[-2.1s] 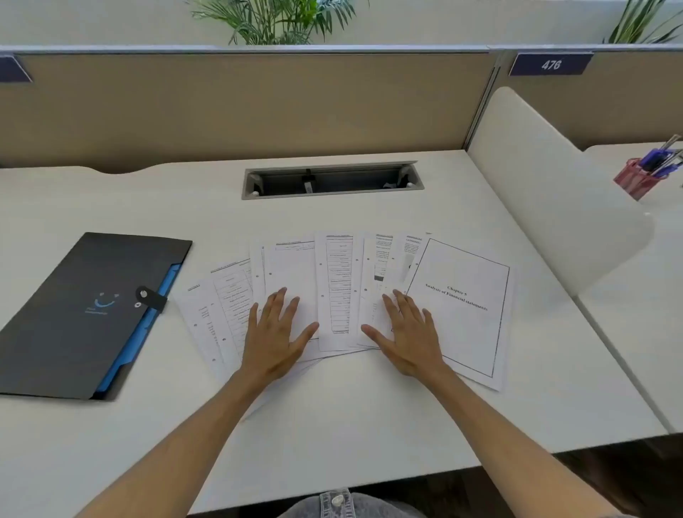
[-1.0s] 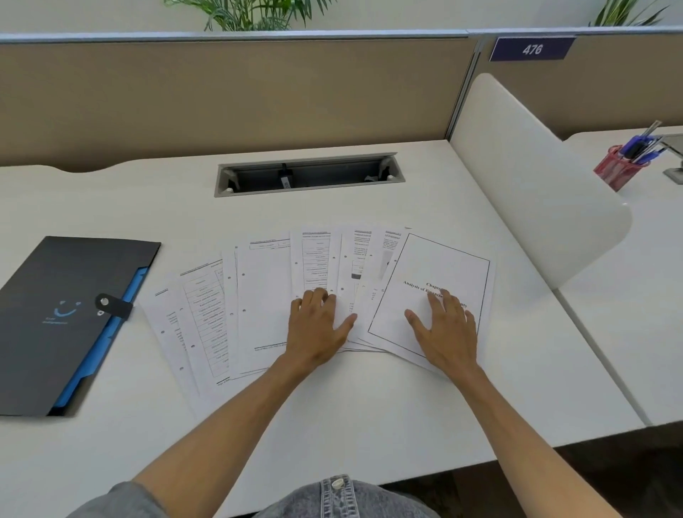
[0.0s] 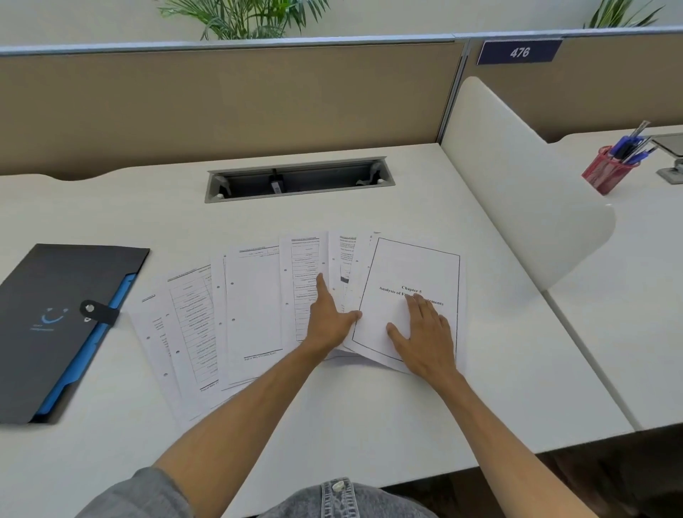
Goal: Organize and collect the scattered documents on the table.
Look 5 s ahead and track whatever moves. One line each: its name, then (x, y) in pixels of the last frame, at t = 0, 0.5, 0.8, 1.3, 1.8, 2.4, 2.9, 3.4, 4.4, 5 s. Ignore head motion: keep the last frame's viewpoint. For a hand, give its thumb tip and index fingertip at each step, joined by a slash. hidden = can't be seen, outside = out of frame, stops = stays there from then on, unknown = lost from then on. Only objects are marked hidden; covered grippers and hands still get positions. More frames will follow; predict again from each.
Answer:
paper stack with Chapter 5 title page: (409, 303) (388, 296) (367, 283) (336, 276) (311, 283) (302, 293) (294, 312) (308, 301) (388, 294) (406, 292)
printed sheets with tables: (306, 277) (306, 277) hidden hidden hidden hidden hidden hidden (311, 283) (328, 283)
left hand: (360, 314)/(319, 273) (343, 318)/(343, 295) (317, 316)/(314, 294) (280, 311)/(273, 288) (270, 304)/(269, 290) (267, 297)/(261, 275) (275, 295)/(270, 280) (286, 312)/(286, 299) (320, 303)/(311, 305) (331, 307)/(319, 317)
right hand: (392, 322)/(411, 294) (410, 295)/(449, 274) (404, 287)/(447, 267) (374, 278)/(373, 270) (355, 285)/(354, 285) (349, 300)/(351, 291) (350, 290)/(353, 295) (354, 311)/(352, 318) (428, 307)/(428, 308) (446, 306)/(445, 309)

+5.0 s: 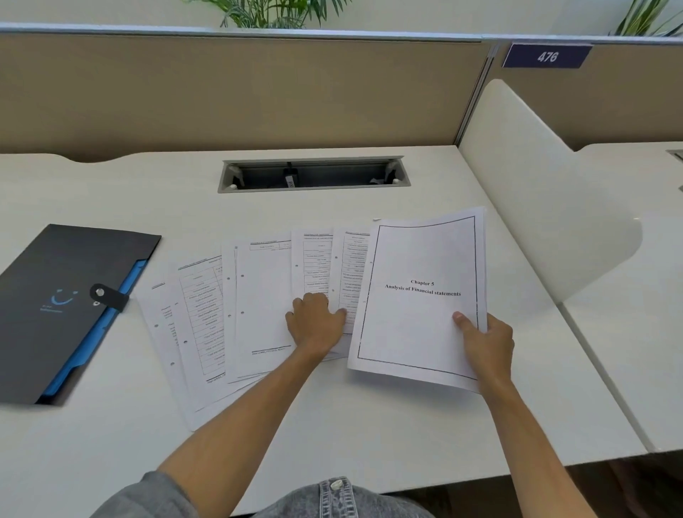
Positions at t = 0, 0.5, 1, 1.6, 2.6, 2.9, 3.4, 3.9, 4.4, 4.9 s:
paper stack with Chapter 5 title page: (420, 296) (415, 296) (410, 296) (392, 276) (334, 258) (324, 275) (330, 291) (330, 303) (338, 280) (351, 293)
printed sheets with tables: (339, 282) (336, 290) (330, 288) (322, 262) hidden hidden hidden hidden hidden hidden
left hand: (342, 306)/(328, 315) (317, 304)/(303, 312) (328, 307)/(299, 300) (329, 293)/(336, 283) (279, 264)/(290, 261) (282, 282)/(282, 267) (292, 275)/(292, 261) (290, 268)/(290, 255) (299, 311)/(304, 311) (288, 316)/(289, 333)
right hand: (460, 313)/(459, 316) (453, 315)/(453, 315) (448, 314)/(447, 314) (426, 296)/(425, 295) (375, 288)/(373, 284) (358, 302)/(360, 294) (367, 279)/(372, 274) (374, 278)/(378, 281) (369, 314)/(366, 323) (387, 308)/(383, 312)

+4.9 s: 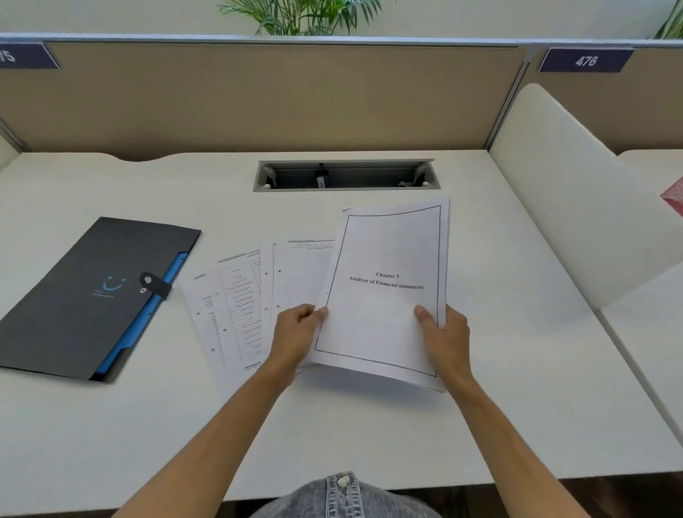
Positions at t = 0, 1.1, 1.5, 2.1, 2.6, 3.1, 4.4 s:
paper stack with Chapter 5 title page: (385, 289) (408, 289) (403, 290) (383, 280) (369, 269) (366, 255) (399, 288)
mostly blank printed sheets: (297, 288) (297, 288) (318, 291) (307, 271) (290, 249) hidden hidden
left hand: (324, 309)/(324, 326) (304, 308)/(264, 306) (303, 312)/(288, 316) (307, 298)/(308, 281) (312, 299)/(322, 282) (305, 259)/(325, 259) (361, 258)/(366, 248)
right hand: (421, 306)/(417, 309) (443, 305)/(439, 307) (438, 307)/(434, 307) (421, 296)/(415, 296) (410, 284)/(409, 274) (412, 281)/(410, 273) (440, 266)/(452, 258)

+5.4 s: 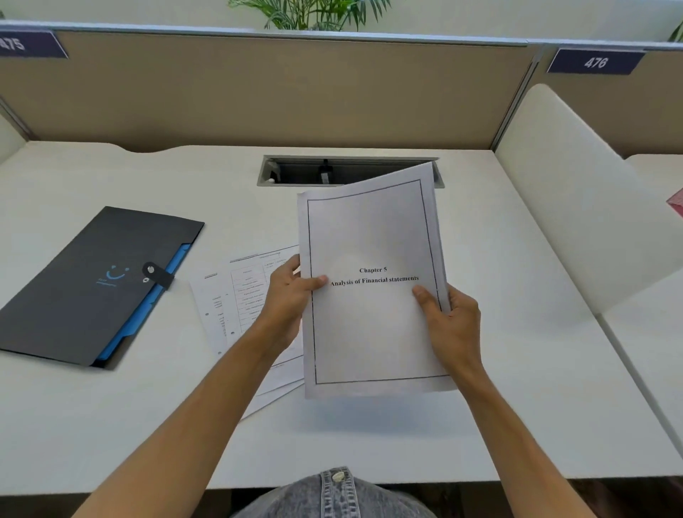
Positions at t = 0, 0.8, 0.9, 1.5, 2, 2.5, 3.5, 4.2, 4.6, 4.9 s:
paper stack with Chapter 5 title page: (374, 283) (380, 285) (379, 285) (372, 286) (338, 269) (328, 247) (312, 253) stops
printed sheets with tables: (243, 310) (243, 310) (256, 317) (257, 301) (230, 259) (210, 220) hidden hidden hidden hidden
left hand: (326, 278)/(326, 255) (253, 320)/(191, 332) (255, 325)/(194, 332) (249, 310)/(245, 304) (263, 289)/(261, 262) (255, 276)/(263, 245) (275, 248)/(278, 233) (280, 210)/(276, 185) (279, 207)/(281, 185) (277, 212)/(277, 192)
right hand: (418, 285)/(424, 310) (420, 289)/(417, 299) (420, 288)/(417, 298) (412, 291)/(408, 297) (379, 277)/(375, 274) (376, 257)/(377, 249) (342, 252)/(343, 244) (348, 205)/(365, 181) (354, 208)/(364, 188) (348, 222)/(353, 212)

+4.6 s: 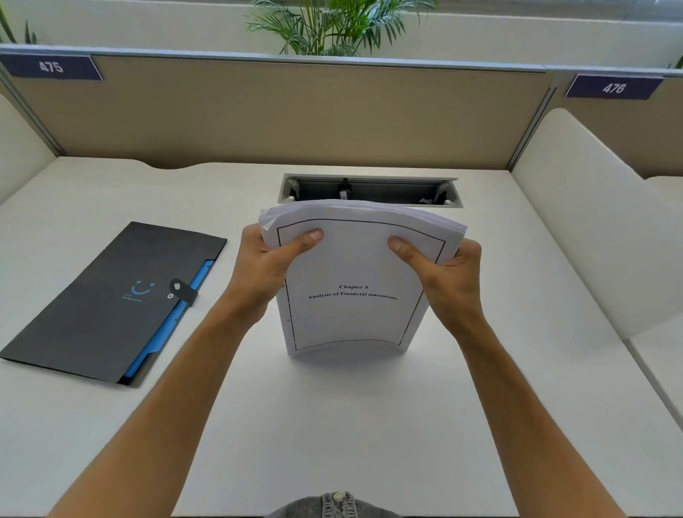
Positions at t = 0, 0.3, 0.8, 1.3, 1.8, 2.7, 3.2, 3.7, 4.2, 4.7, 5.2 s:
paper stack with Chapter 5 title page: (353, 281) (350, 280) (348, 278) (312, 239) (340, 238) (336, 282) (339, 277) (340, 265) (343, 259) (351, 242) (349, 264)
left hand: (318, 231)/(321, 211) (314, 237)/(314, 216) (312, 240)/(317, 226) (256, 234)/(259, 225) (238, 228)/(244, 218) (281, 292)/(279, 287) (290, 299)/(283, 291) (271, 262)/(271, 270) (288, 216)/(266, 238) (303, 230)/(298, 210) (310, 267)/(314, 285)
right hand: (393, 234)/(405, 216) (386, 247)/(391, 238) (383, 264)/(387, 256) (394, 290)/(408, 280) (387, 276)/(391, 272) (387, 296)/(390, 297) (387, 304)/(389, 307) (423, 241)/(440, 219) (366, 244)/(380, 253) (385, 238)/(385, 240) (374, 269)/(375, 271)

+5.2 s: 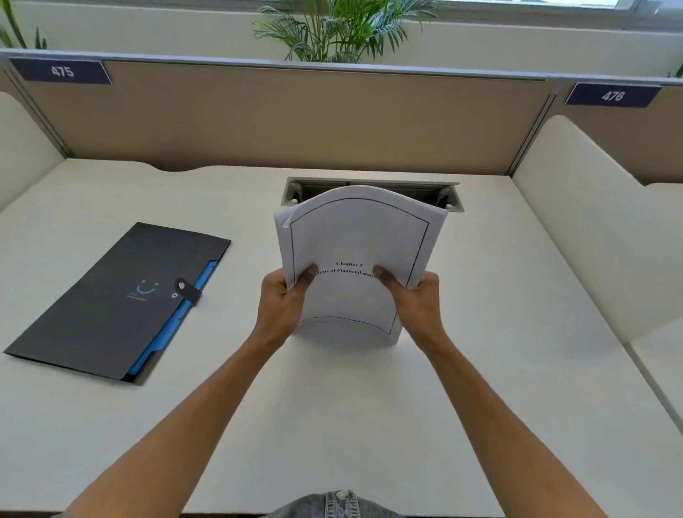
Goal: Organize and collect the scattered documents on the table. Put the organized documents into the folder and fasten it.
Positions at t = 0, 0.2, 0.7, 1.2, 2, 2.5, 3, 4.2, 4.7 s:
paper stack with Chapter 5 title page: (351, 264) (350, 263) (349, 265) (344, 296) (343, 306) stops
left hand: (313, 266)/(316, 285) (314, 278)/(319, 285) (316, 286)/(318, 279) (302, 310)/(288, 273) (300, 319)/(293, 304) (289, 297)/(272, 278) (225, 289)/(210, 270) (97, 318)/(58, 307) (107, 322)/(75, 301)
right hand: (376, 270)/(377, 271) (376, 277)/(378, 289) (387, 273)/(391, 268) (385, 289)/(394, 276) (384, 302)/(392, 300) (362, 280)/(367, 270) (278, 284)/(284, 272) (137, 325)/(183, 305) (174, 313)/(189, 317)

